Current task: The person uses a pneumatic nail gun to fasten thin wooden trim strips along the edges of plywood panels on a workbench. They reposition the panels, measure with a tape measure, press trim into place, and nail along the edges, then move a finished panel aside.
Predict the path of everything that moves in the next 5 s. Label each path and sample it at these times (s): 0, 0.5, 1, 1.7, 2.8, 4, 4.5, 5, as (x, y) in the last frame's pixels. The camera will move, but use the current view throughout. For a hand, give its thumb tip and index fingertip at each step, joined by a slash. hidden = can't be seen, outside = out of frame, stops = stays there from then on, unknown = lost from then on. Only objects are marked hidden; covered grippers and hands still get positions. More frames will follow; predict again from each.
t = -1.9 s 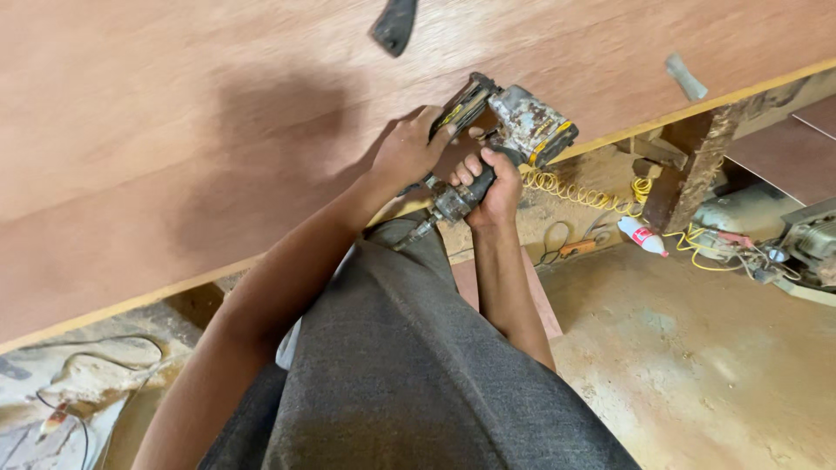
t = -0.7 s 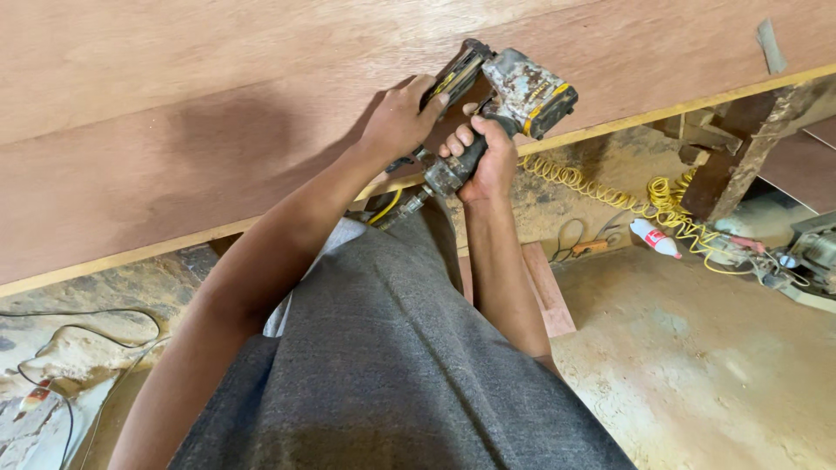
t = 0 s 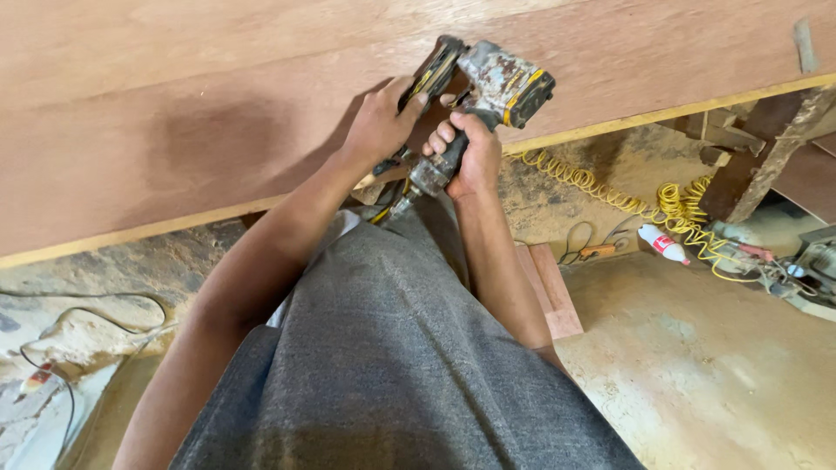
pneumatic nail gun: (478, 99) (446, 98) (407, 104) (344, 105) (280, 100) (195, 107) (218, 35) (219, 24)
left hand: (423, 96)/(416, 84) (393, 102)/(385, 95) (358, 110)/(349, 101) (297, 120)/(292, 113) (245, 120)/(238, 108) (181, 140)/(185, 129) (248, 81)/(261, 79) (249, 69)/(263, 66)
right hand: (460, 115)/(447, 106) (426, 118)/(414, 110) (386, 124)/(374, 114) (323, 128)/(316, 125) (259, 130)/(256, 125) (181, 146)/(188, 149) (171, 41)/(203, 62) (163, 37)/(196, 56)

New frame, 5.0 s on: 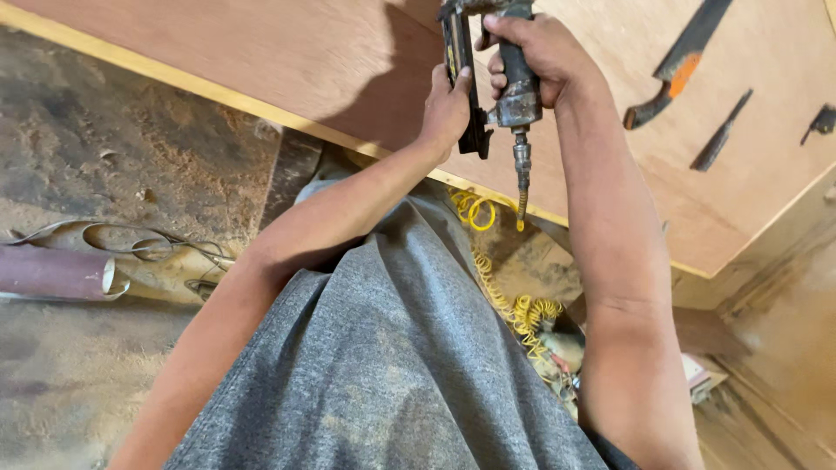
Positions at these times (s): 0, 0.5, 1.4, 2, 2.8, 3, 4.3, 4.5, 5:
pneumatic nail gun: (496, 37) (491, 55) (535, 91) (539, 151) (489, 270) (479, 270) (582, 319) (645, 300) (700, 247)
left hand: (463, 69)/(456, 70) (455, 78)/(450, 77) (500, 108)/(493, 110) (363, 105)/(348, 63) (355, 131)/(345, 77) (348, 121)/(344, 76) (554, 197)/(545, 193) (558, 194)/(551, 191) (504, 238)/(511, 210)
right hand: (488, 22)/(485, 46) (480, 38)/(480, 59) (533, 81)/(526, 94) (524, 153)/(518, 148) (464, 265)/(460, 267) (457, 262)/(453, 268) (560, 313)/(557, 314) (613, 300)/(632, 298) (671, 228)/(707, 230)

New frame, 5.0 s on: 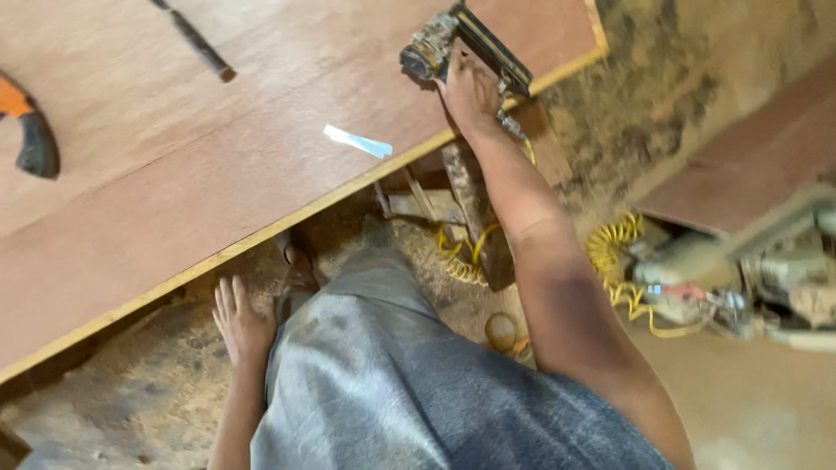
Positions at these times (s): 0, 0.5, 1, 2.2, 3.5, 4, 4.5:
pneumatic nail gun: (460, 55) (430, 57) (374, 93) hidden hidden hidden hidden
left hand: (270, 299)/(231, 276) (262, 324)/(227, 327) (244, 275)/(234, 274) (155, 247)/(135, 225) (109, 186)/(89, 172) (82, 154)/(65, 138) (107, 200)/(85, 177)
right hand: (428, 77)/(458, 22) (411, 80)/(429, 54) (277, 222)/(271, 208) (180, 99)/(178, 73) (163, 134)/(158, 115) (164, 131)/(162, 113) (153, 133)/(149, 117)

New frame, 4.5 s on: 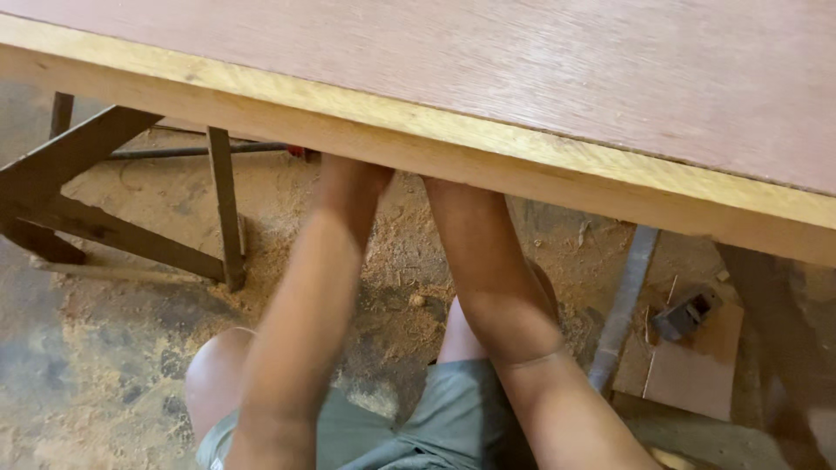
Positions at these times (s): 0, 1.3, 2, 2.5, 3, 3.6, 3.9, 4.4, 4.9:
left hand: (354, 66)/(355, 44) (381, 159)/(391, 130) (391, 110)/(399, 100) (372, 127)/(381, 113) (290, 83)/(285, 78) (347, 17)/(356, 38) (347, 30)/(355, 59) (368, 105)/(372, 115) (399, 226)/(378, 149)
right hand: (442, 96)/(450, 88) (436, 89)/(440, 81) (455, 101)/(456, 94) (438, 96)/(437, 89) (421, 76)/(420, 73) unknown

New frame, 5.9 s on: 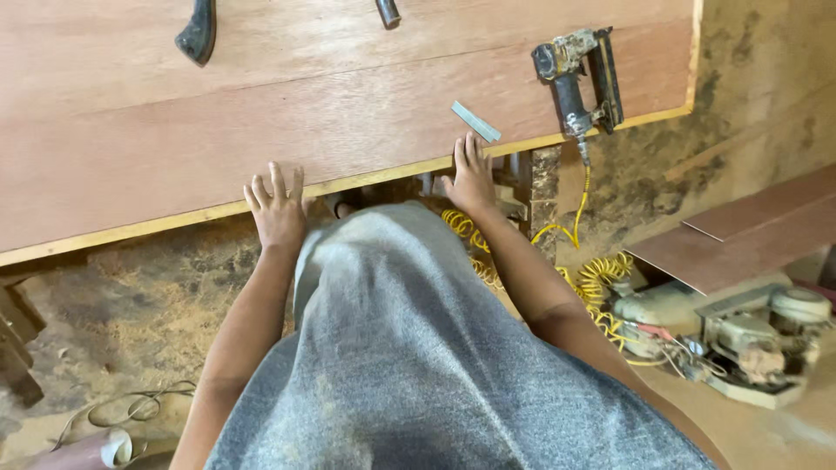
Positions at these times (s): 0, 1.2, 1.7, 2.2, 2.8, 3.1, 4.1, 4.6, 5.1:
small pale wood piece: hidden hidden hidden hidden hidden hidden (92, 222) outside outside
left hand: (315, 194)/(301, 156) (318, 203)/(304, 169) (319, 199)/(304, 165) (255, 207)/(259, 202) (298, 140)/(308, 137) (300, 147)/(306, 147) (129, 219)/(114, 222) outside (374, 101)/(351, 76)
right hand: (437, 174)/(459, 124) (435, 176)/(460, 131) (435, 175)/(460, 129) (448, 166)/(464, 132) (510, 199)/(527, 173) (501, 222)/(517, 200) (522, 22)/(538, 8) unknown

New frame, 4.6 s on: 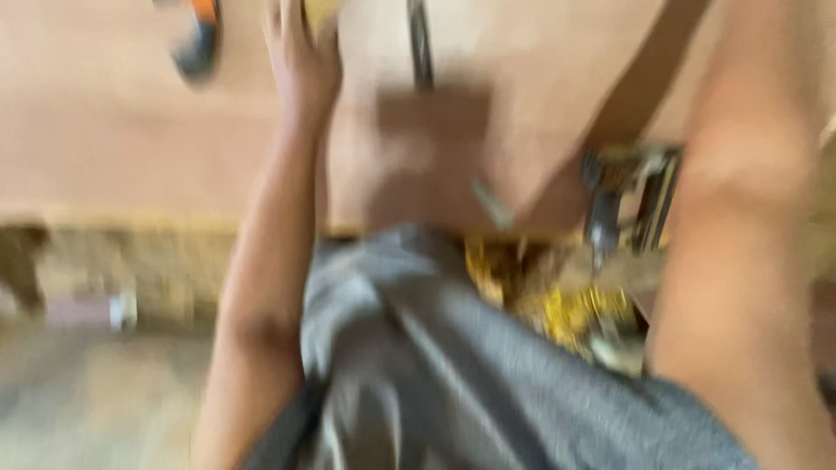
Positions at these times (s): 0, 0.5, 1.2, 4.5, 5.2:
yellow and black tape measure: hidden hidden (343, 259) (286, 266) (190, 267)
left hand: outside (387, 157)/(368, 119) (338, 249)/(339, 245) (272, 142)/(264, 125) (177, 232)/(185, 236)

